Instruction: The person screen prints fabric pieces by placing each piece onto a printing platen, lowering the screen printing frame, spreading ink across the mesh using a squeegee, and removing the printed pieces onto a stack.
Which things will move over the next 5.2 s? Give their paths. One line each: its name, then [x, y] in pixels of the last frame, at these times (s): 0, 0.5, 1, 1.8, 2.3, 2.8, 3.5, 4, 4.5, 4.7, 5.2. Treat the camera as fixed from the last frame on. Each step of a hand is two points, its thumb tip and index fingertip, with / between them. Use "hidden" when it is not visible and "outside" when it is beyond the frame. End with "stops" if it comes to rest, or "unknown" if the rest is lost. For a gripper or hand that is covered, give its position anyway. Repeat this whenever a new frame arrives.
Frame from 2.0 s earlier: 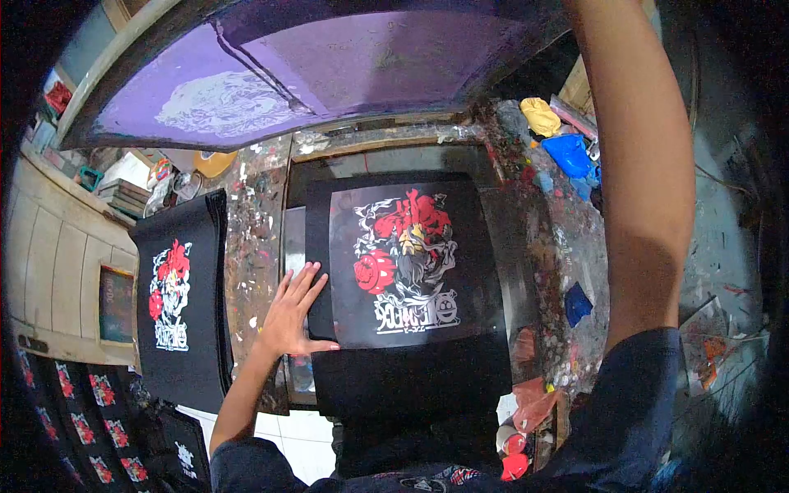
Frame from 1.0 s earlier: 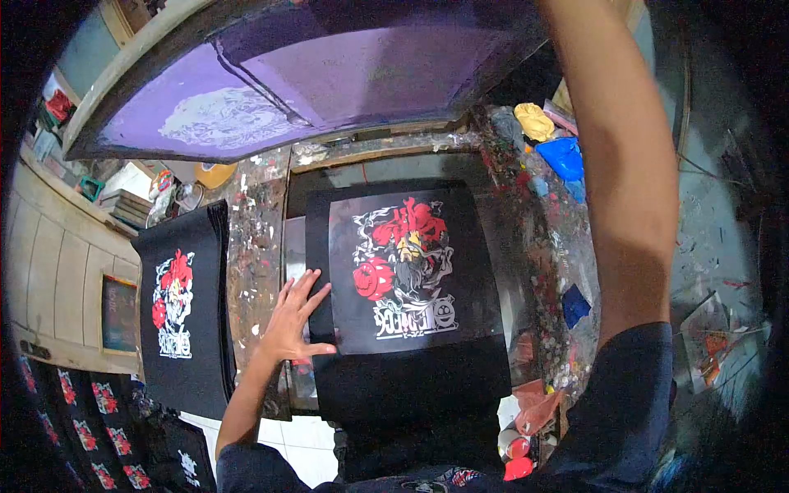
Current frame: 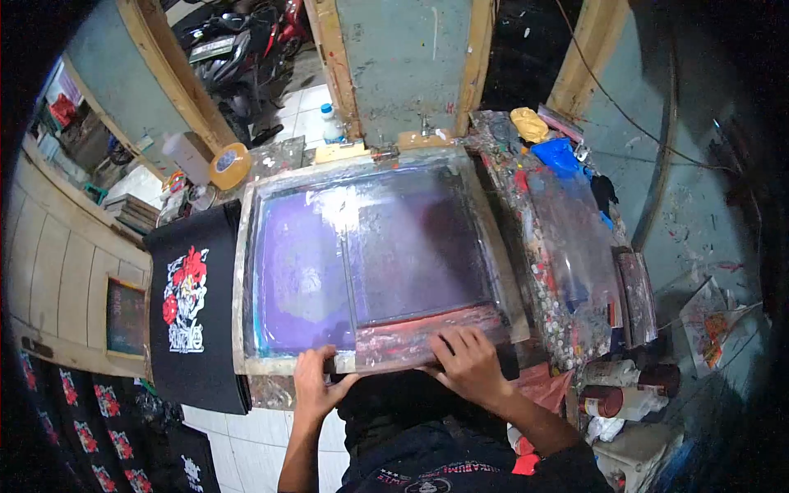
wooden screen printing frame with purple mesh: [374, 259] [377, 256] [377, 256] [368, 257] [344, 257] [332, 260] [338, 257] [343, 258] [347, 260] [347, 261] [355, 260]
gray plastic ink bag: [496, 126] [496, 126] [496, 126] [485, 115] [429, 168] [384, 171] [419, 166] [375, 164] [412, 159] [399, 161] [435, 169]
right hand: [432, 367]/[434, 339] [454, 344]/[464, 310] [513, 132]/[526, 129] [490, 113]/[483, 108] [413, 160]/[405, 155] [371, 164]/[382, 161] [407, 154]/[419, 146] [367, 149]/[380, 144] [406, 146]/[414, 140] [393, 150]/[402, 144] [425, 168]/[432, 154]

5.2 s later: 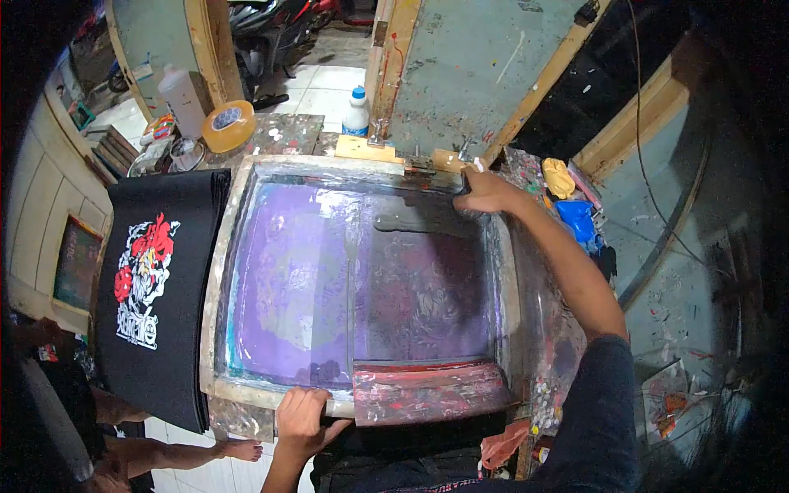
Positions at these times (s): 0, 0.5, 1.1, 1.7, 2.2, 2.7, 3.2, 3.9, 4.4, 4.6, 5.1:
wooden screen printing frame with purple mesh: [364, 286] [369, 286] [374, 286] [378, 284] [376, 290] [384, 296] [372, 294] [378, 304] [383, 316] [391, 324] [485, 237]
paint-stained wooden squeegee: [430, 392] [430, 392] [430, 392] [430, 392] [424, 394] [432, 265] [438, 200] [424, 303] [424, 382] [430, 387] [555, 126]
gray plastic ink bag: [469, 201] [521, 173] [538, 174] [536, 170] [529, 173] [529, 173] [529, 173] [529, 173] [529, 173] [529, 173] hidden
black fabric piece with skull and roses print: hidden hidden hidden hidden hidden [425, 466] [425, 466] [425, 466] [425, 466] [425, 466] [419, 345]
left hand: [347, 421]/[327, 398] [349, 421]/[326, 399] [338, 426]/[318, 395] [336, 424]/[321, 394] [344, 420]/[325, 399] [359, 421]/[327, 397] [357, 421]/[325, 397] [358, 419]/[329, 398] [361, 421]/[330, 406] [362, 428]/[328, 411] [511, 343]/[495, 309]
right hand: [459, 197]/[467, 182] [526, 156]/[511, 154] [545, 168]/[545, 160] [545, 171]/[546, 170] [458, 408]/[458, 388] [436, 287]/[445, 271] [427, 212]/[441, 191] [423, 324]/[433, 304] [429, 415]/[433, 401] [425, 436]/[444, 413] [560, 279]/[614, 125]

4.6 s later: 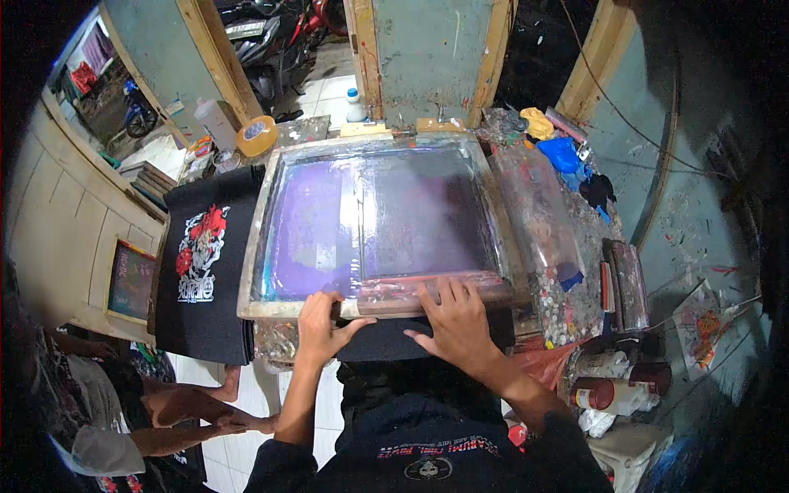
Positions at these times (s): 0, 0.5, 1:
wooden screen printing frame with purple mesh: [376, 219] [366, 114] [383, 70]
paint-stained wooden squeegee: [432, 293] [421, 63] [400, 4]
black fabric piece with skull and roses print: [388, 340] [414, 254] [423, 253]
left hand: [370, 320]/[339, 300] [493, 245]/[472, 218] [408, 158]/[387, 155]
right hand: [420, 319]/[425, 286] [418, 124]/[423, 46] [407, 48]/outside

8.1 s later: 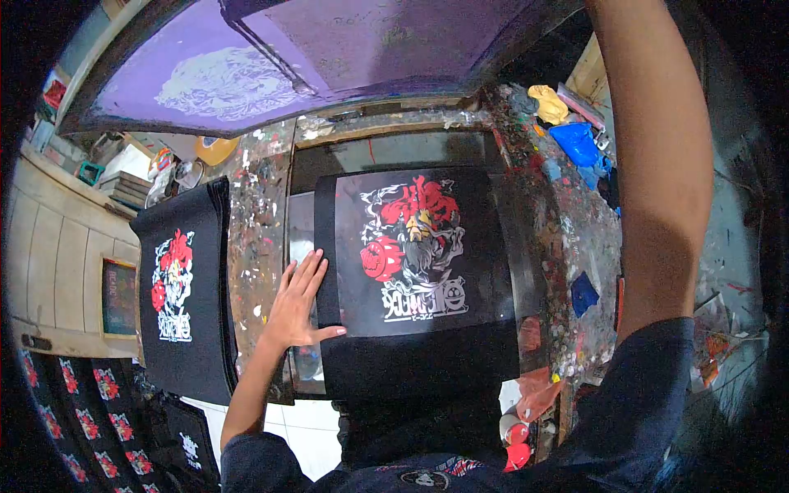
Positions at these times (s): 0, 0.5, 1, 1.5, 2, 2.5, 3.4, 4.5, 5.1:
wooden screen printing frame with purple mesh: hidden hidden hidden [358, 257] [354, 257] [348, 256] [360, 260] [266, 121] [285, 53]
paint-stained wooden squeegee: hidden hidden hidden [420, 349] [423, 314] [399, 173] [422, 339] outside hidden
transparent film sheet: [425, 253] [425, 253] [470, 250] [551, 246] stops
black fabric piece with skull and roses print: hidden hidden [384, 430] [384, 430] [384, 430] [384, 430] [384, 430] [384, 430] [390, 275]

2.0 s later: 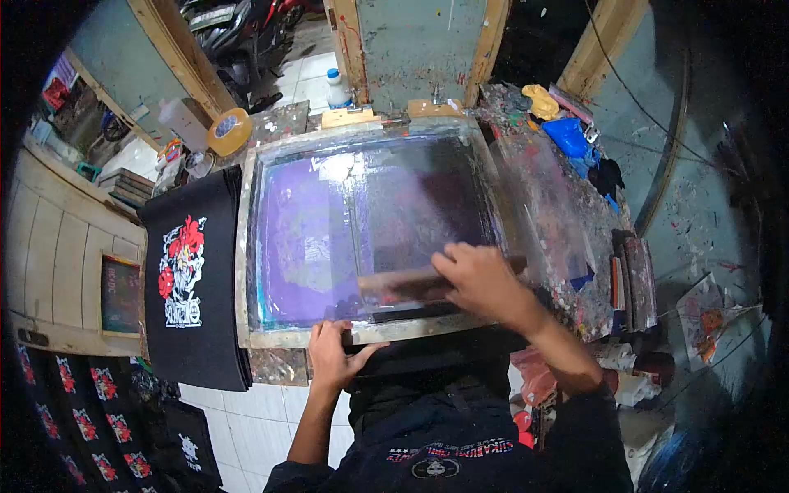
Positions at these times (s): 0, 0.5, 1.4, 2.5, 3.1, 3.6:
wooden screen printing frame with purple mesh: [370, 232] [365, 230] [375, 234] [346, 80] [340, 40] outside
paint-stained wooden squeegee: [438, 279] [410, 157] [436, 305] outside hidden hidden
black fabric piece with skull and roses print: [432, 349] [432, 349] [432, 349] [432, 349] [408, 241] [441, 230]
left hand: [382, 344]/[348, 326] [380, 345]/[347, 327] [382, 342]/[352, 329] [525, 257]/[513, 220] [364, 140]/[346, 140] [334, 108]/[320, 93]
right hand: [444, 286]/[442, 266] [401, 171]/[412, 150] [440, 304]/[436, 295] [361, 93]/[402, 4] outside outside

